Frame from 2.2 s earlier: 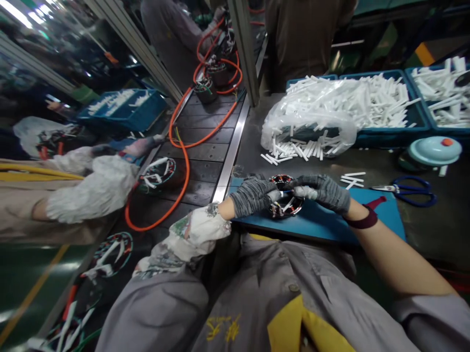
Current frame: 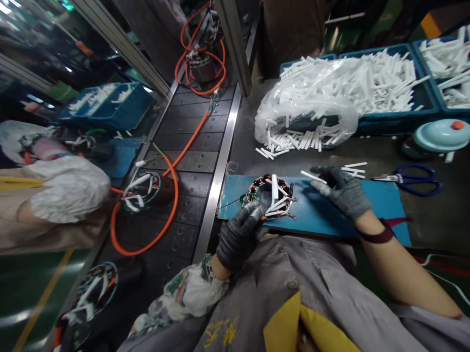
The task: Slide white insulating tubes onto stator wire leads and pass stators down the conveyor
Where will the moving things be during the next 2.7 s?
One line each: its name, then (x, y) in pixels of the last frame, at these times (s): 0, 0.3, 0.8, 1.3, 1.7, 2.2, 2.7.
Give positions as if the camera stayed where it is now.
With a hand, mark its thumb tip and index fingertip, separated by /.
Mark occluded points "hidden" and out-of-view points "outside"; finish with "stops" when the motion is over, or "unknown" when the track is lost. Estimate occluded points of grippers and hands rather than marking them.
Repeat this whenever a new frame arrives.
white insulating tube: (314, 177) (315, 200) (315, 219) (302, 209) (299, 208) (303, 215) (286, 215)
left hand: (263, 224)/(265, 207) (262, 222)/(268, 206) (265, 223)/(270, 211) (267, 224)/(273, 212) (268, 223)/(274, 210) (273, 220)/(278, 209) (273, 220)/(279, 211)
right hand: (313, 182)/(313, 174) (315, 202)/(311, 197) (317, 220)/(315, 215) (305, 217)/(299, 204) (286, 209)/(281, 202) (295, 214)/(291, 208) (288, 215)/(282, 222)

